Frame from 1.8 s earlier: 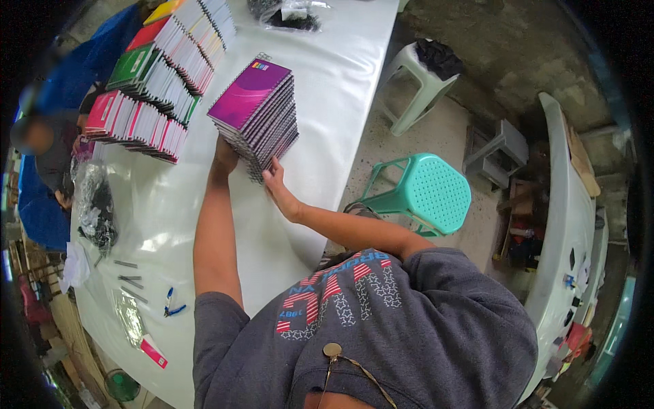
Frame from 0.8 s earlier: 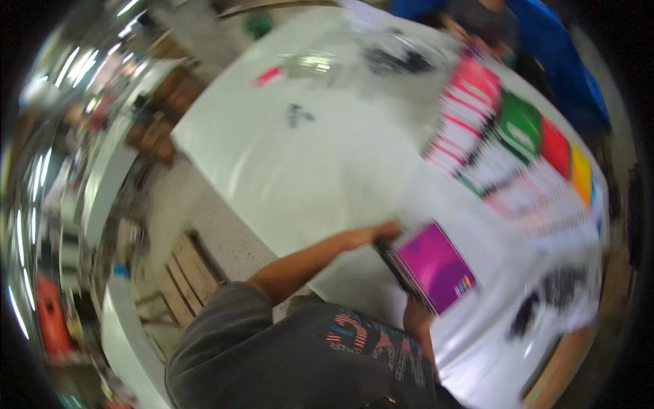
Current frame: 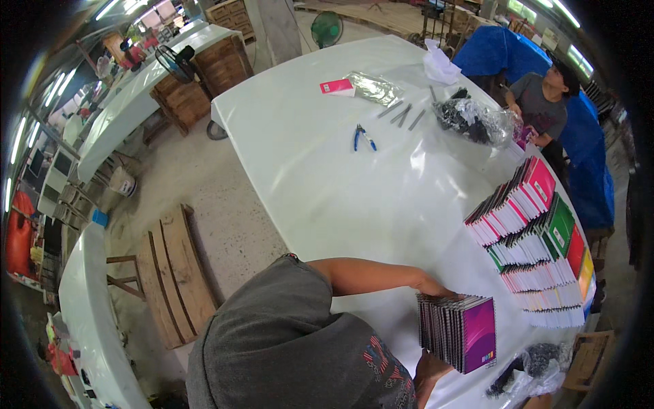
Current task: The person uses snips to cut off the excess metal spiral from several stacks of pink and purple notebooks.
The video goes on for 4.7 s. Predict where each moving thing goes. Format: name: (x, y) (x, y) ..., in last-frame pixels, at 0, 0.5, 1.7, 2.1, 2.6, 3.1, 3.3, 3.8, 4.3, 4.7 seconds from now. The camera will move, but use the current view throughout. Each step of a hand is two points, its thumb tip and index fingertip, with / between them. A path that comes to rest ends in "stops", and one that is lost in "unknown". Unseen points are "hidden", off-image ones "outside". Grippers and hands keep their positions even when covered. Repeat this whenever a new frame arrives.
blue-handled snips: (362, 136) (362, 136) (362, 136) (347, 231) (343, 232) (346, 225) (369, 240) (398, 326) (402, 327) (406, 324)
left hand: (456, 302)/(452, 302) (447, 304)/(455, 302) (365, 205)/(357, 197) (348, 253)/(343, 245) (350, 255)/(344, 240) (350, 247)/(342, 227) (372, 257)/(365, 256) (403, 318)/(410, 329) (411, 319)/(415, 333) (412, 314)/(414, 331)
right hand: (460, 355)/(455, 336) (421, 345)/(440, 336) (402, 363)/(423, 357) (475, 389)/(479, 390) (505, 382)/(507, 380) (452, 392)/(453, 390) outside/(431, 403) (416, 277)/(418, 271) (427, 297)/(427, 293) (423, 299)/(427, 292)

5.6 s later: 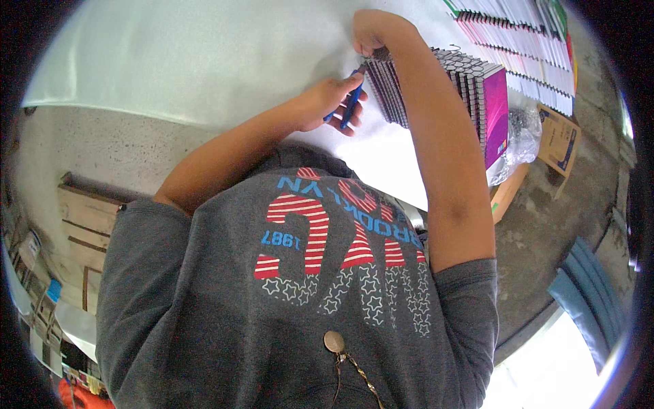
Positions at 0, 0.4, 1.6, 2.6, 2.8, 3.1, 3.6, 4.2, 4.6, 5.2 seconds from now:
blue-handled snips: (350, 97) (354, 101) (352, 97) (355, 102) (356, 98) (358, 103) (362, 102) (368, 95) (375, 99) (375, 109)
left hand: (362, 74)/(366, 99) (369, 73)/(371, 102) (365, 75)/(367, 105) (370, 76)/(372, 108) (369, 73)/(371, 104) (370, 74)/(373, 107) (375, 74)/(378, 107) (376, 74)/(379, 106) (383, 71)/(388, 103) (387, 77)/(390, 112)
right hand: (373, 52)/(365, 51) (373, 52)/(366, 50) (373, 50)/(370, 45) (378, 49)/(373, 43) (378, 49)/(367, 44) (377, 48)/(366, 42) (379, 46)/(379, 39) (382, 43)/(382, 35) (387, 46)/(389, 41) (407, 51)/(415, 46)

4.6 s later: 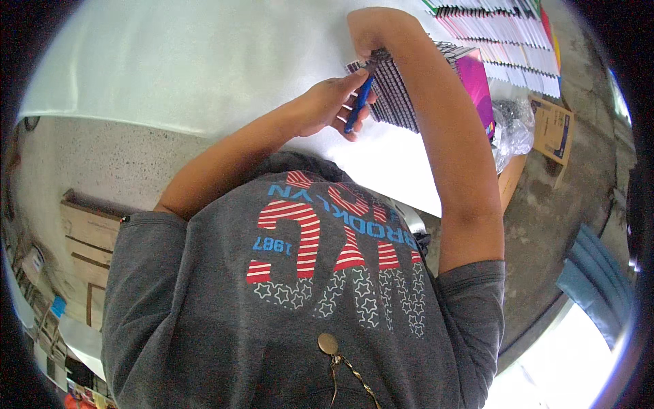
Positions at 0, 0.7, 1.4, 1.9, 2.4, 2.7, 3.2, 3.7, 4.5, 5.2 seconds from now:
blue-handled snips: (359, 98) (358, 107) (371, 102) (369, 98) (374, 98) (372, 88) (378, 106) (375, 107) (384, 104) (387, 98)
bunch of black spiral offcuts: hidden hidden hidden hidden hidden hidden hidden (397, 48) (388, 46) (385, 40)
left hand: (363, 70)/(373, 103) (366, 75)/(374, 110) (377, 69)/(390, 106) (375, 68)/(391, 103) (382, 67)/(397, 104) (374, 63)/(390, 98) (384, 72)/(400, 112) (386, 72)/(396, 110) (389, 68)/(403, 112) (377, 55)/(409, 108)
right hand: (367, 48)/(369, 43) (385, 50)/(393, 44) (388, 54)/(390, 49) (386, 52)/(379, 47) (387, 51)/(368, 42) (385, 45)/(365, 40) (394, 46)/(398, 35) (387, 39)/(381, 32) (383, 39)/(376, 31) (377, 33)/(369, 26)

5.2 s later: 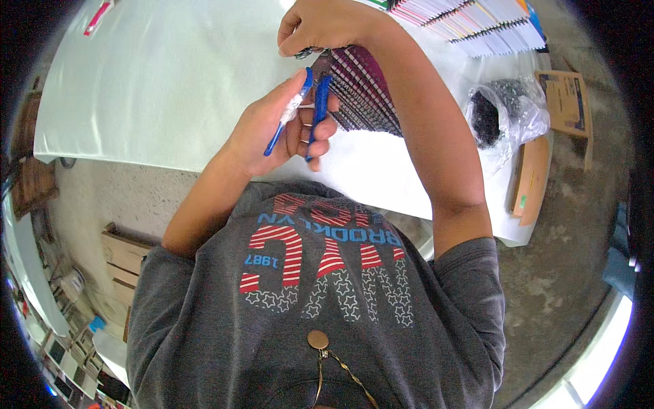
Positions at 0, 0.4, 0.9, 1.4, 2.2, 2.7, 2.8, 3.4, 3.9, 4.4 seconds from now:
blue-handled snips: (308, 104) (324, 107) (273, 110) (274, 121) (322, 103) (312, 106) (306, 106) (311, 89) (307, 97) (304, 112)
bunch of black spiral offcuts: (306, 52) (302, 54) (432, 88) (494, 122) hidden hidden hidden hidden hidden hidden
left hand: (285, 69)/(334, 106) (304, 72)/(351, 110) (250, 85)/(302, 106) (256, 100)/(297, 116) (305, 68)/(349, 109) (296, 74)/(340, 110) (289, 70)/(335, 106) (308, 90)/(313, 104) (316, 99)/(313, 102) (293, 84)/(330, 117)
right hand: (289, 49)/(290, 46) (284, 52)/(293, 47) outside (487, 117)/(494, 115) (358, 73)/(353, 38) (354, 84)/(352, 37) (354, 85)/(353, 38) (357, 89)/(355, 35) (366, 94)/(358, 31) (370, 94)/(359, 28)

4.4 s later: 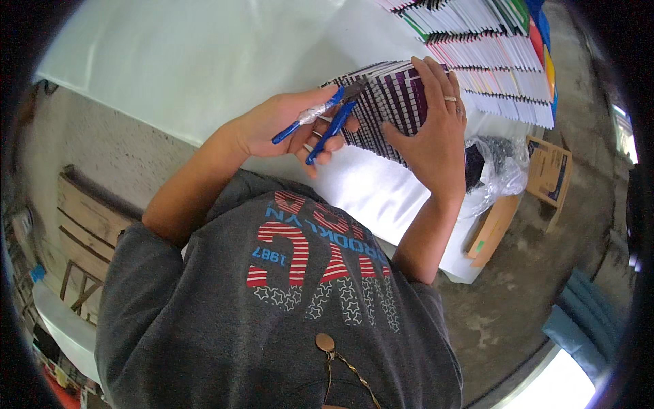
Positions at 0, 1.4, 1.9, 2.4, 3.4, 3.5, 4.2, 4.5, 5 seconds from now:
blue-handled snips: (328, 117) (325, 115) (323, 121) (318, 121) (320, 101) (308, 117) (310, 118) (311, 119) (314, 98)
left hand: (330, 85)/(351, 129) (335, 89)/(352, 126) (326, 89)/(347, 131) (330, 99)/(338, 125) (328, 102)/(319, 109) (317, 90)/(330, 125) (319, 90)/(332, 126) (322, 91)/(331, 129) (323, 105)/(310, 95)

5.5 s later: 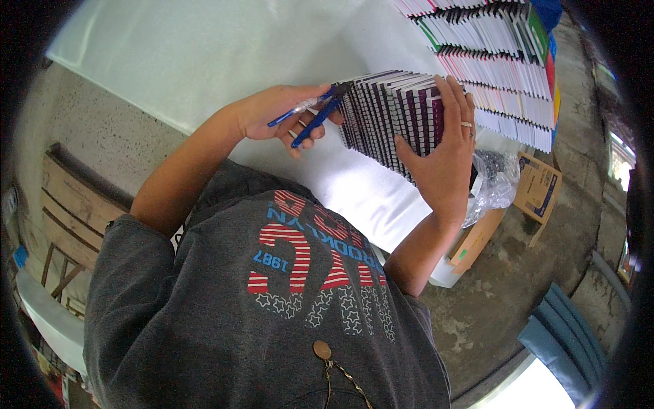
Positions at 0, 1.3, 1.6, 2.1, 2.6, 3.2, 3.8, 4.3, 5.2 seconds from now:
left hand: (325, 84)/(334, 122) (317, 86)/(332, 123) (321, 95)/(323, 118) (314, 86)/(330, 117) (310, 85)/(338, 117) (318, 90)/(325, 120) (323, 88)/(327, 119) (328, 99)/(318, 113) (321, 86)/(329, 121)

